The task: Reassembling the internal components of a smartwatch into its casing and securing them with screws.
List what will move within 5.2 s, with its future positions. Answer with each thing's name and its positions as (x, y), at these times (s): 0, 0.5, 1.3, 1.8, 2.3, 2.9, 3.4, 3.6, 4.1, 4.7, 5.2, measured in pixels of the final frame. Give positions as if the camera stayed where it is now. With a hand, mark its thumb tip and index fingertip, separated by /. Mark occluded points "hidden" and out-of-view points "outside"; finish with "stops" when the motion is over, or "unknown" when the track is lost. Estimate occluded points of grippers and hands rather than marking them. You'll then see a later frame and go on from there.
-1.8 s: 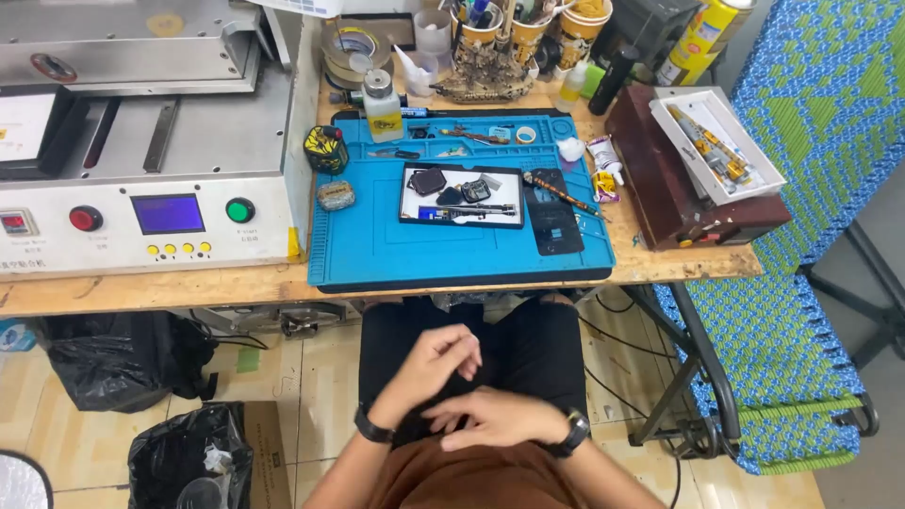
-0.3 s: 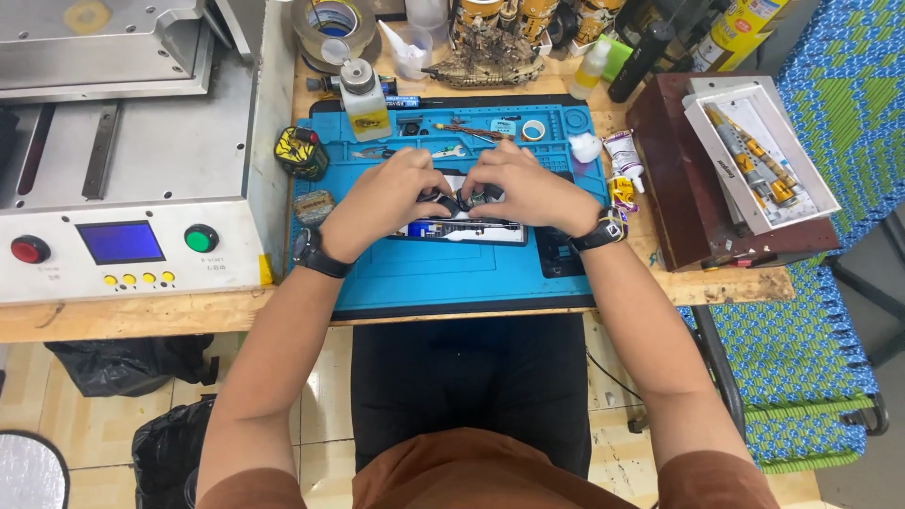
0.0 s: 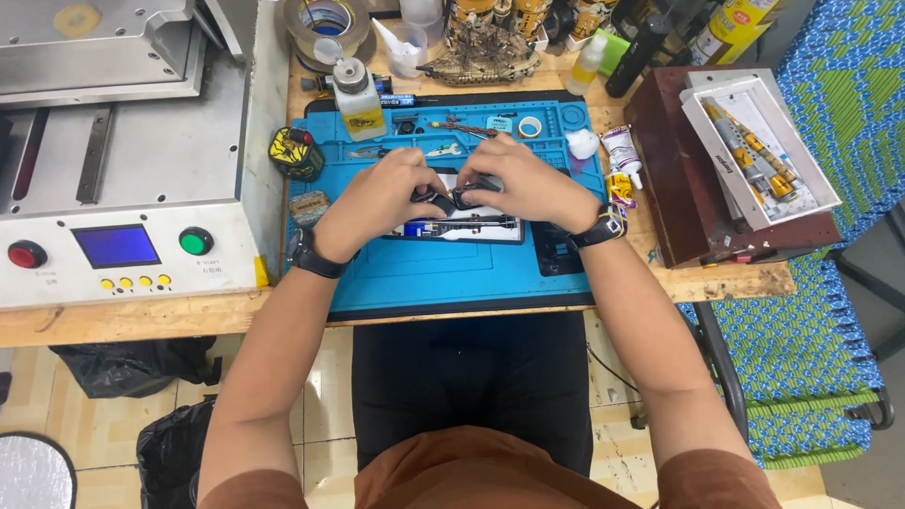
dark smartwatch back casing with round sensor: (444, 202) (445, 173) (461, 144) (452, 149) (470, 135) (449, 162) (455, 166) (438, 205) hidden hidden hidden
round wristwatch with black strap: (304, 252) (302, 253) (309, 251) (304, 247) (304, 253) (309, 251) (305, 253) (303, 249) (350, 177) (342, 192) (337, 191)
left hand: (439, 216)/(437, 193) (444, 185)/(453, 163) (453, 167)/(451, 153) (440, 162)/(434, 120) (433, 142)/(435, 120) (450, 174)/(453, 137) (437, 142)/(429, 98) (330, 65)/(362, 73) outside/(407, 16) (455, 35)/(439, 64) (439, 40)/(430, 68)
right hand: (462, 198)/(465, 188) (457, 165)/(446, 175) (468, 153)/(464, 117) (464, 152)/(458, 129) (477, 135)/(471, 125) (464, 153)/(451, 156) (459, 170)/(455, 154) (443, 209)/(436, 198) (380, 201)/(370, 172) (387, 214)/(386, 204) (390, 203)/(394, 191)

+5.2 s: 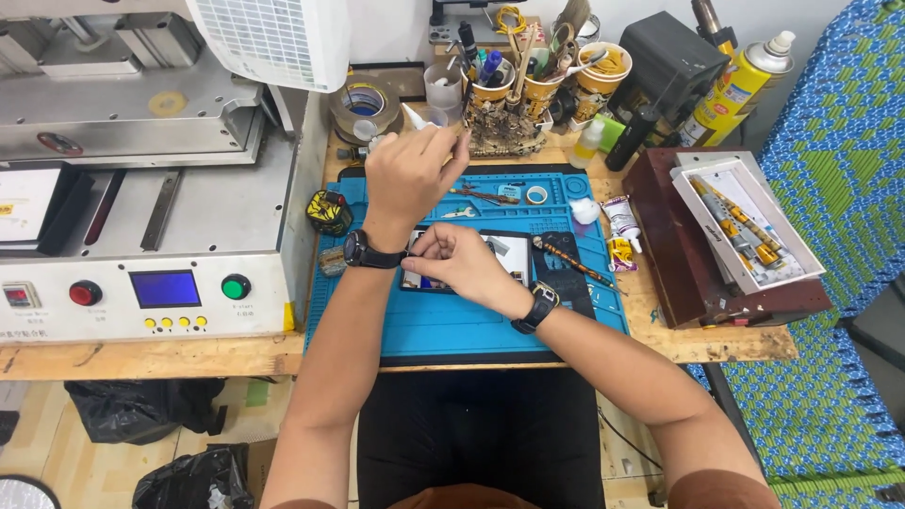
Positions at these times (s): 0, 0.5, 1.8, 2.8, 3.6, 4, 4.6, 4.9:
round wristwatch with black strap: (361, 250) (355, 253) (380, 267) (379, 264) (377, 256) (392, 241) (384, 235) (381, 234)
left hand: (456, 132)/(448, 153) (418, 114)/(422, 146) (444, 136)/(457, 160) (450, 139)/(462, 164) (488, 167)/(491, 190) (513, 178)/(501, 207) (493, 164)/(473, 188) (480, 151)/(466, 177)
right hand: (407, 263)/(411, 252) (406, 272)/(389, 260) (403, 281)/(393, 268) (403, 271)/(392, 263) (405, 288)/(398, 294) (413, 279)/(408, 278) (415, 262)/(414, 260) (415, 259)/(419, 260)

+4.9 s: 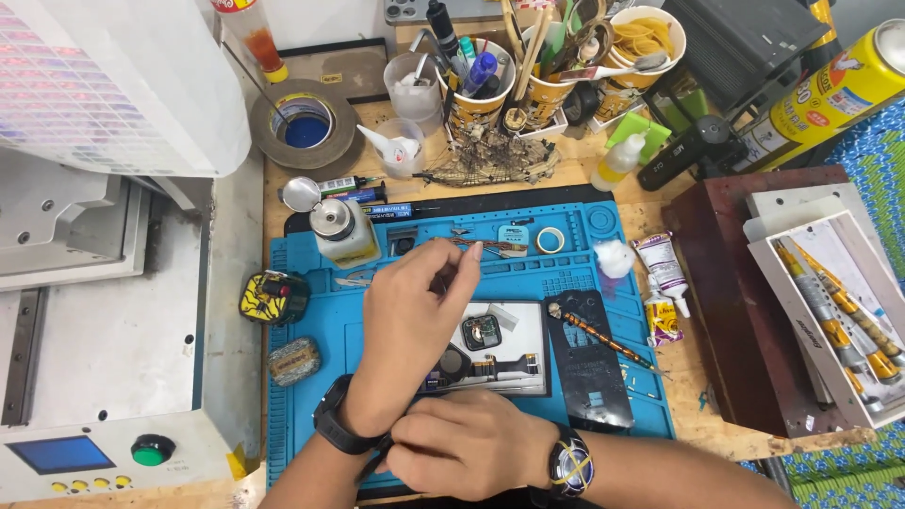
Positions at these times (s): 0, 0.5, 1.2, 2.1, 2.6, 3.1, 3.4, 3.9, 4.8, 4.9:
round wristwatch with black strap: (338, 416) (337, 416) (333, 410) (331, 429) (331, 426) (323, 439) (307, 449) (327, 441) (475, 377) (481, 363)
left hand: (477, 252)/(458, 289) (475, 249)/(457, 293) (462, 233)/(466, 277) (463, 246)/(467, 289) (454, 239)/(454, 278) (431, 230)/(430, 269) (395, 225)/(390, 262) (417, 230)/(423, 272) (482, 379)/(517, 305) (508, 419)/(521, 320)
right hand: (393, 458)/(400, 449) (390, 490)/(376, 462) (363, 462)/(360, 440) (382, 456)/(343, 465) (390, 445)/(374, 432) (394, 429)/(362, 429) (395, 423)/(366, 429) (370, 458)/(367, 437) (502, 348)/(504, 310) (547, 319)/(540, 283)

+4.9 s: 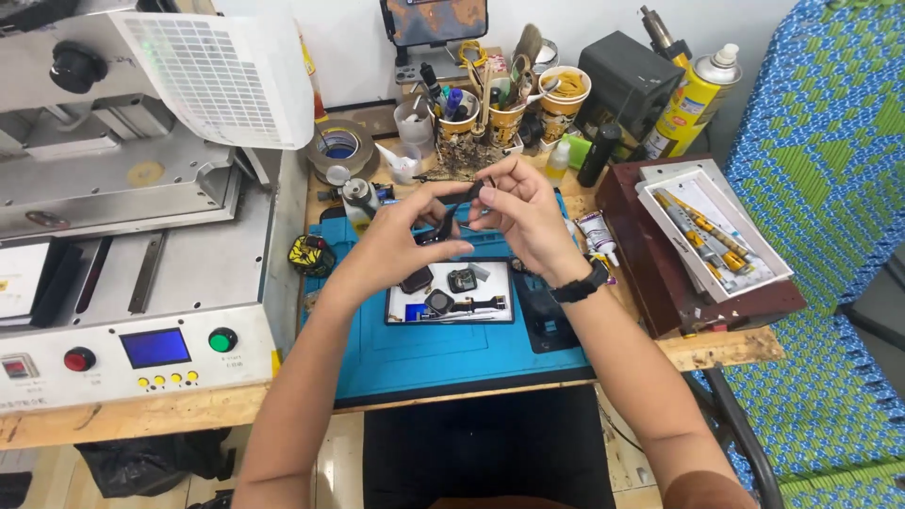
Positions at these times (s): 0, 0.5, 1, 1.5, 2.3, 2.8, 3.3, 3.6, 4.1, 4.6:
round wristwatch with black strap: (445, 219) (444, 249) (427, 239) (423, 227) (424, 230) (423, 232) (426, 239) (428, 247) (461, 224) (441, 243)
left hand: (461, 250)/(465, 185) (458, 264)/(452, 240) (445, 258)/(428, 208) (434, 244)/(423, 196) (433, 251)/(421, 202) (431, 247)/(425, 205) (416, 225)/(417, 271) (415, 223)/(424, 268) (443, 267)/(443, 232) (447, 263)/(446, 233)
right hand: (481, 190)/(478, 176) (469, 192)/(466, 196) (488, 173)/(481, 193) (444, 213)/(430, 206) (445, 226)/(435, 214) (441, 228)/(430, 212) (447, 223)/(433, 216) (462, 215)/(443, 207) (450, 198)/(434, 199) (445, 222)/(432, 202)

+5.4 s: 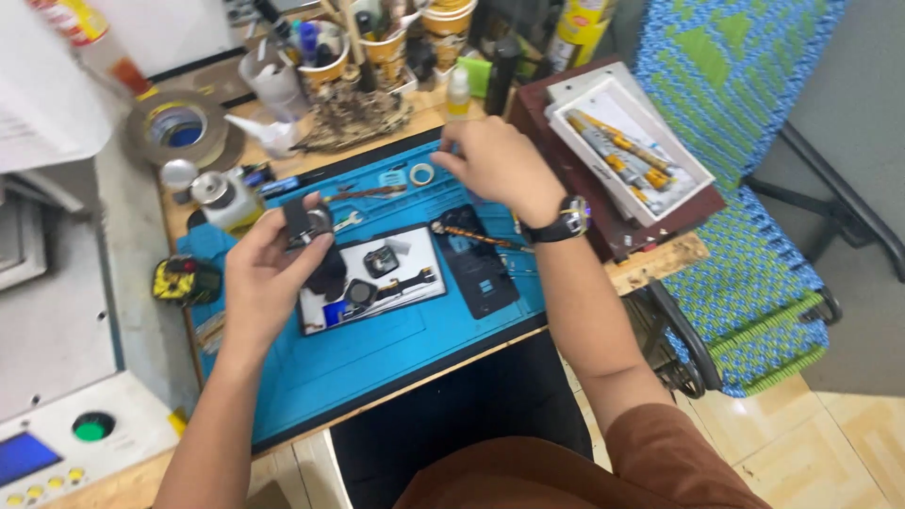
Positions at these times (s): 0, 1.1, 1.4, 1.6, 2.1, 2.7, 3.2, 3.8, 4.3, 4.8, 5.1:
round wristwatch with black strap: (311, 222) (314, 235) (303, 228) (315, 233) (229, 216) (224, 218) (226, 220) (240, 214) (250, 218) stops
orange and black patterned screwdriver: (474, 236) (466, 233) (528, 238) (504, 279) (474, 155) (450, 141) (433, 121) (406, 137) (453, 231) (448, 226) (466, 219)
white cotton wad: (472, 176) (472, 176) (472, 176) (472, 176) (467, 182) (468, 172) (453, 164) (350, 190) stops
flat black phone panel: (475, 264) (475, 264) (475, 264) (475, 264) (475, 264) (475, 264) (475, 264) (475, 264) (452, 262) (451, 260) (461, 257)
left hand: (329, 242)/(313, 208) (339, 250)/(319, 206) (329, 245)/(308, 204) (338, 249)/(319, 210) (257, 222)/(222, 194) (253, 227)/(219, 189) (256, 227)/(223, 192) (259, 223)/(232, 191) (267, 227)/(244, 193) stops
right hand: (437, 154)/(445, 155) (501, 244)/(496, 238) (538, 285)/(533, 263) (541, 302)/(526, 300) (460, 205)/(496, 201) (451, 180)/(474, 169) (455, 154)/(463, 158) (385, 163)/(417, 178) (446, 290)/(472, 273) (448, 290)/(472, 271) (455, 289)/(485, 264)

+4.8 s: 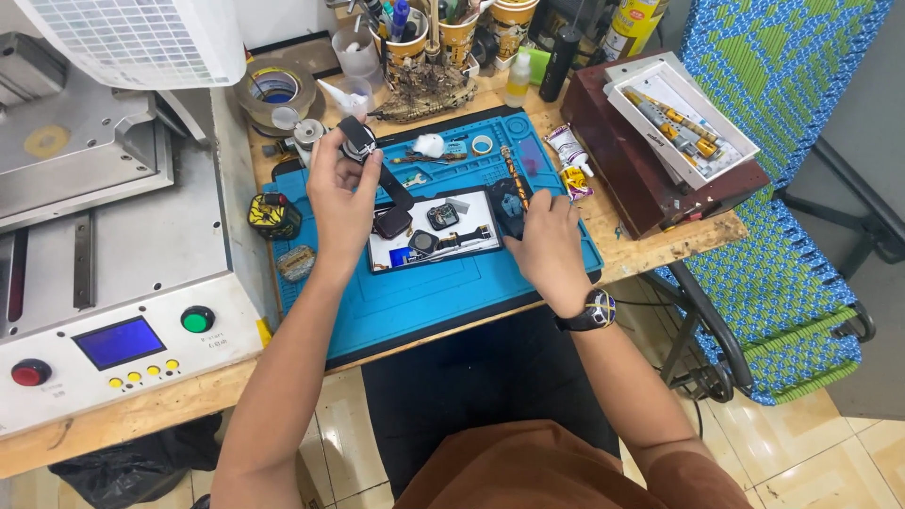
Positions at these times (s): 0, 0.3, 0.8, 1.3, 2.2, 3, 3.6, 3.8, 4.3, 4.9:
round wristwatch with black strap: (358, 141) (360, 141) (364, 145) (341, 139) (474, 324) (416, 173) (399, 154) (397, 157) (396, 156) (413, 171)
orange and black patterned screwdriver: (516, 178) (532, 174) (534, 167) (548, 104) (322, 157) (497, 106) (503, 128) (496, 135) (494, 137) (519, 114)
white cotton wad: (428, 144) (428, 144) (428, 144) (428, 144) (320, 206) (326, 227) stops
flat black phone panel: (511, 216) (517, 217) (526, 218) (548, 188) (566, 179) stops
left hand: (375, 152)/(359, 118) (376, 153)/(360, 118) (375, 157)/(362, 122) (355, 151)/(336, 117) (469, 333)/(494, 319) (442, 190)/(417, 136) (436, 181)/(401, 129) (435, 181)/(397, 132) (432, 181)/(394, 130) (437, 184)/(420, 151)
right hand: (509, 239)/(535, 218) (515, 239)/(546, 215) (523, 233)/(545, 213) (538, 152)/(563, 147) (328, 200)/(337, 180) (476, 110)/(452, 136) (451, 138)/(438, 139) (446, 147)/(431, 147) (445, 147)/(431, 147) (494, 122)/(468, 133)

